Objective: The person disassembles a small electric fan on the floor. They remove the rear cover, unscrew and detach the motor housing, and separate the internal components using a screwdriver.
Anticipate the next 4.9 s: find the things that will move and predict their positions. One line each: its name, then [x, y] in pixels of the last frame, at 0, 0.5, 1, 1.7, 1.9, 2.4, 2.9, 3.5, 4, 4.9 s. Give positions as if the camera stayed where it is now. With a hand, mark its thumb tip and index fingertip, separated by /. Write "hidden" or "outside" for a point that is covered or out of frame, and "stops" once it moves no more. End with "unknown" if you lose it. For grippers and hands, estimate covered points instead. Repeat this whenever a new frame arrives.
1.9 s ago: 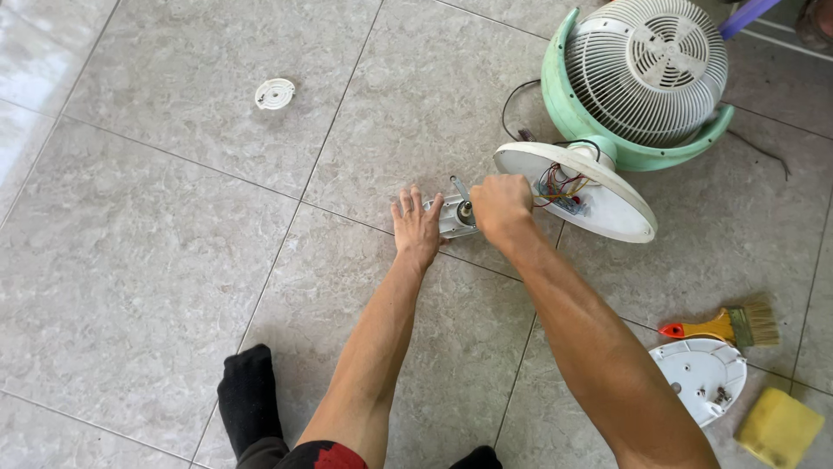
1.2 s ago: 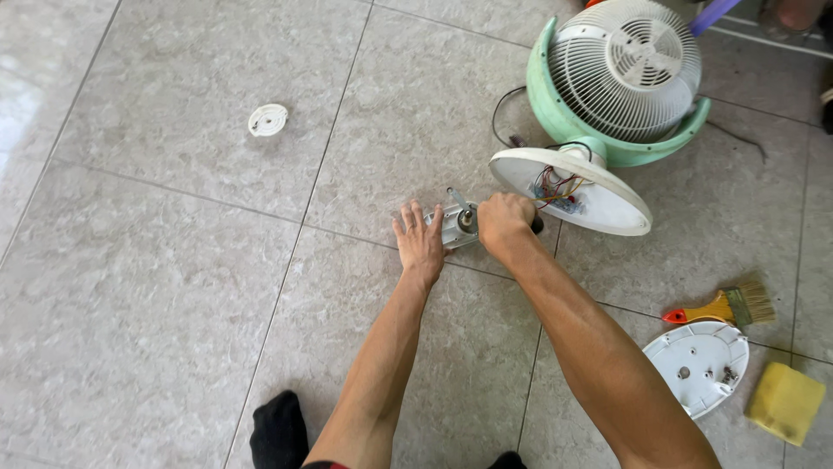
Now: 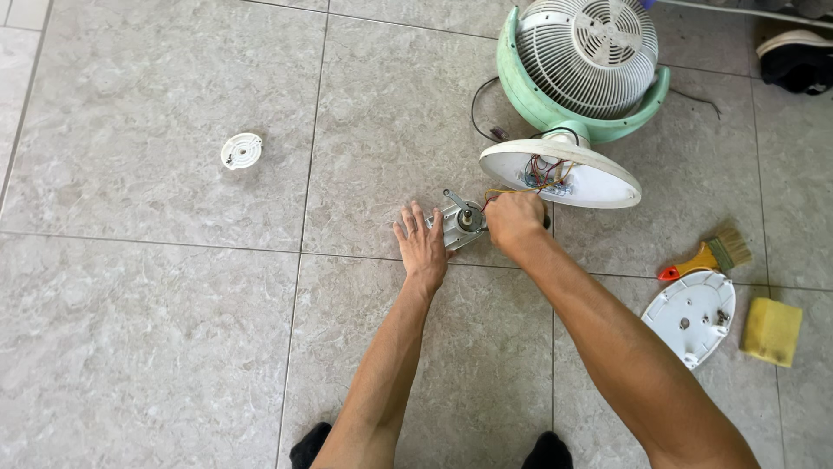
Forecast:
screwdriver with dark red and black handle: [523, 220] [523, 226] [518, 232] [514, 234] [512, 237] [514, 231] [515, 227] [523, 233] [533, 240] [491, 228]
right hand: [504, 229]/[505, 224] [511, 231]/[508, 223] [516, 234]/[513, 229] [510, 240]/[513, 231] [507, 232]/[520, 246] [507, 233]/[522, 233] [497, 222]/[496, 207] [508, 241]/[508, 234] [521, 250]/[523, 246] [480, 229]/[488, 232]

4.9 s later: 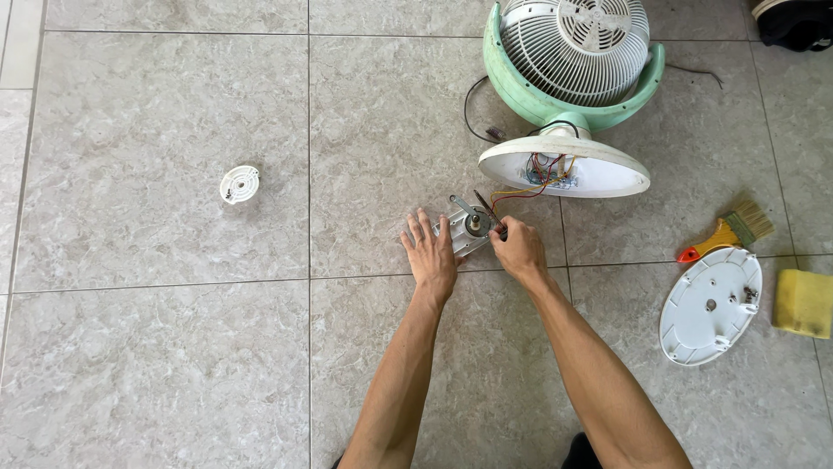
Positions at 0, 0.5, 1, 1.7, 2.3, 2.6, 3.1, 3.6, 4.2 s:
screwdriver with dark red and black handle: [501, 229] [496, 233] [500, 239] [514, 238] [449, 232] [395, 232] [307, 228] [298, 224] [345, 227]
white plastic motor bracket: [465, 234] [464, 235] [466, 234] [466, 233] [451, 246] stops
small metal screw: hidden hidden hidden [486, 232] [416, 230] [344, 235] [268, 231] [268, 227] [274, 223]
left hand: [462, 261]/[442, 216] [462, 262]/[442, 217] [460, 260]/[445, 216] [465, 242]/[465, 229] [407, 235]/[404, 231] [336, 240]/[333, 238] [257, 234]/[254, 234] [258, 230]/[253, 229] [272, 246]/[255, 228]
right hand: [491, 232]/[498, 234] [489, 236]/[495, 233] [492, 239]/[496, 232] [488, 235]/[490, 237] [419, 238]/[420, 237] [370, 239]/[373, 241] [289, 239]/[294, 241] [277, 229]/[284, 232] [326, 235]/[332, 237]

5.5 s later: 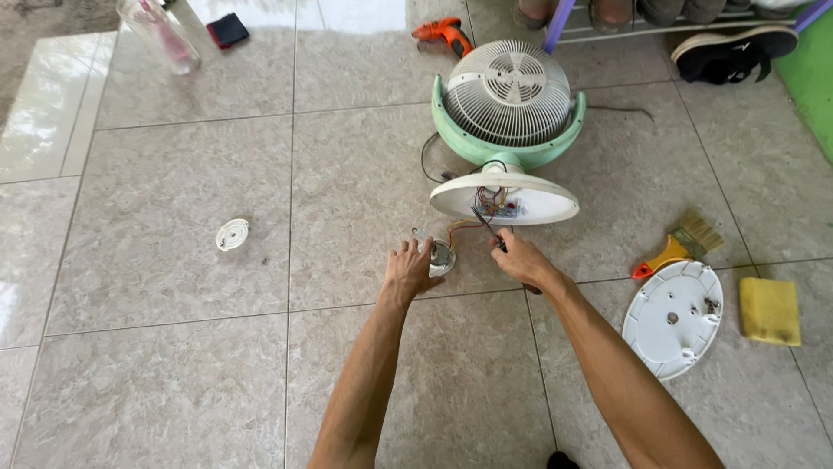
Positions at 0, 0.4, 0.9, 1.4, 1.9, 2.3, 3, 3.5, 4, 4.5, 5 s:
screwdriver with dark red and black handle: [502, 246] [486, 260] [470, 238] [459, 233] [460, 231] [453, 219] [459, 214] [460, 211] [466, 212] [479, 223] [459, 224]
left hand: [441, 283]/[428, 238] [443, 273]/[421, 230] [442, 275]/[426, 228] [443, 274]/[409, 221] [439, 269]/[406, 230] [439, 266]/[409, 241] [437, 271]/[402, 226] stops
right hand: [493, 250]/[494, 240] [479, 268]/[482, 264] [467, 241]/[471, 244] [459, 235]/[458, 239] [449, 234]/[459, 241] [450, 224]/[447, 220] [442, 223]/[443, 218] [443, 228]/[444, 217] [448, 228]/[447, 221] [456, 225]/[459, 227] [441, 234]/[457, 229]

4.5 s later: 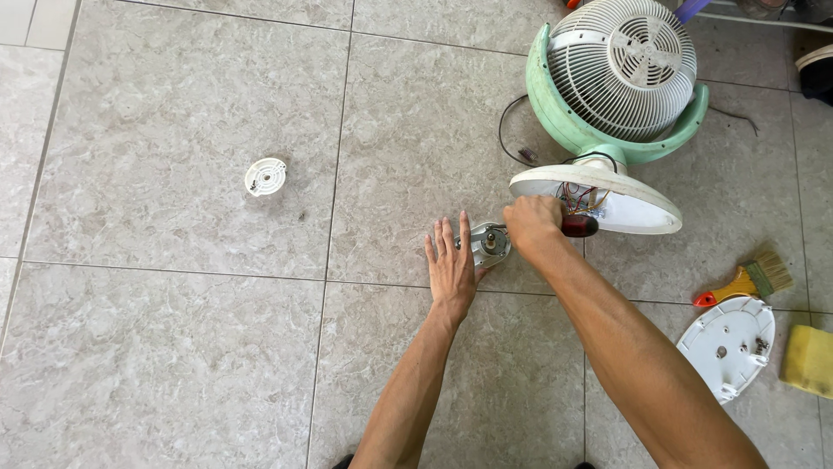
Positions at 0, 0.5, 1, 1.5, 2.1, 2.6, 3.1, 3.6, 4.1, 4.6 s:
screwdriver with dark red and black handle: [547, 225] [522, 222] [507, 215] stops
right hand: [519, 222]/[519, 223] [501, 230]/[517, 226] [493, 225]/[503, 223] [497, 227]/[506, 223] [490, 224]/[507, 222] [497, 226]/[503, 223] [499, 229]/[500, 226] [492, 225]/[508, 222] stops

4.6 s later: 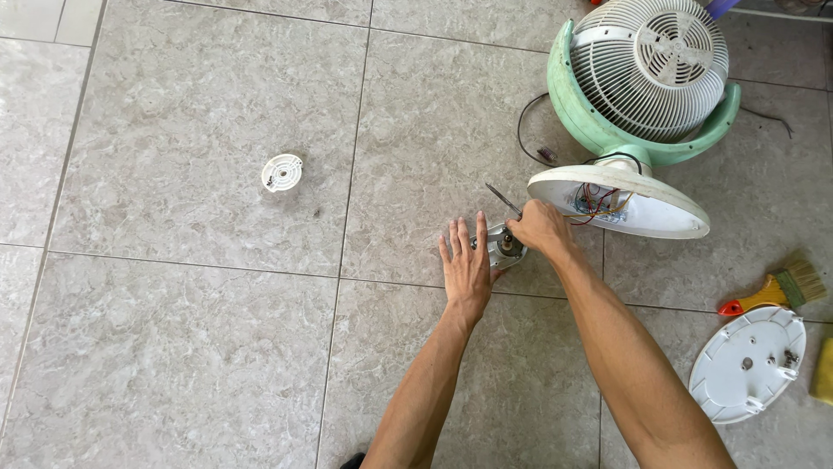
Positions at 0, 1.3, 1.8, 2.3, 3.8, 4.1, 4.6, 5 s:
screwdriver with dark red and black handle: [523, 216] [533, 227] [520, 222] [394, 235] [451, 227] [502, 238] [544, 258] [526, 260]
white plastic motor bracket: [498, 249] [500, 250] [489, 280] [489, 280] [489, 280] [489, 280] [506, 266] [509, 258]
small round metal motor with link arm: [512, 244] [514, 241] [511, 267] [511, 267] [511, 267] [511, 267] [514, 257] [512, 248]
small metal screw: hidden [523, 236] [498, 234] [373, 247] [294, 225] stops
left hand: [503, 274]/[479, 214] [505, 279]/[482, 210] [458, 265]/[439, 210] [345, 275]/[307, 231] [346, 275]/[343, 222] [422, 271]/[417, 233] [494, 270]/[487, 240] [495, 251]/[499, 229]
right hand: [509, 224]/[526, 226] [525, 236]/[531, 235] [500, 237]/[507, 236] [372, 248]/[384, 244] [430, 233]/[438, 233] [484, 247]/[489, 242] [525, 266]/[534, 255] [506, 262]/[517, 253]

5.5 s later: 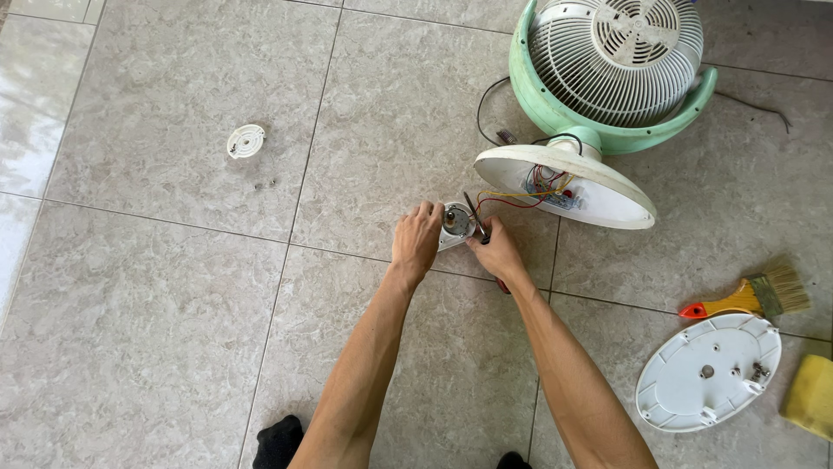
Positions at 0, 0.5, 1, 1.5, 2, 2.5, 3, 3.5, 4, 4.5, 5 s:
screwdriver with dark red and black handle: [485, 238] [488, 238] [501, 241] [507, 239] [505, 239] [515, 251] [494, 248] [404, 238] [341, 226] [305, 189] [290, 194]
white plastic motor bracket: [452, 231] [454, 235] [459, 238] [460, 231] [460, 231] [458, 242] [430, 242] [336, 235] [280, 230] [274, 220] [280, 225]
small round metal motor with link arm: [457, 220] [459, 222] [463, 217] [469, 188] [476, 193] [480, 207] stops
left hand: [431, 223]/[436, 209] [437, 222]/[438, 212] [442, 221]/[445, 209] [451, 200]/[453, 185] [463, 198]/[453, 176] [460, 271]/[450, 222] [428, 277]/[419, 221] [338, 266]/[314, 221] [282, 253]/[251, 213] [281, 226]/[251, 203] [254, 209]/[257, 198]
right hand: [467, 239]/[480, 229] [471, 238]/[482, 232] [484, 242]/[490, 241] [490, 237]/[496, 237] [488, 236]/[493, 234] [497, 249]/[503, 242] [475, 250]/[481, 246] [383, 240]/[389, 236] [320, 228]/[328, 228] [287, 195]/[294, 183] [274, 200]/[278, 195]

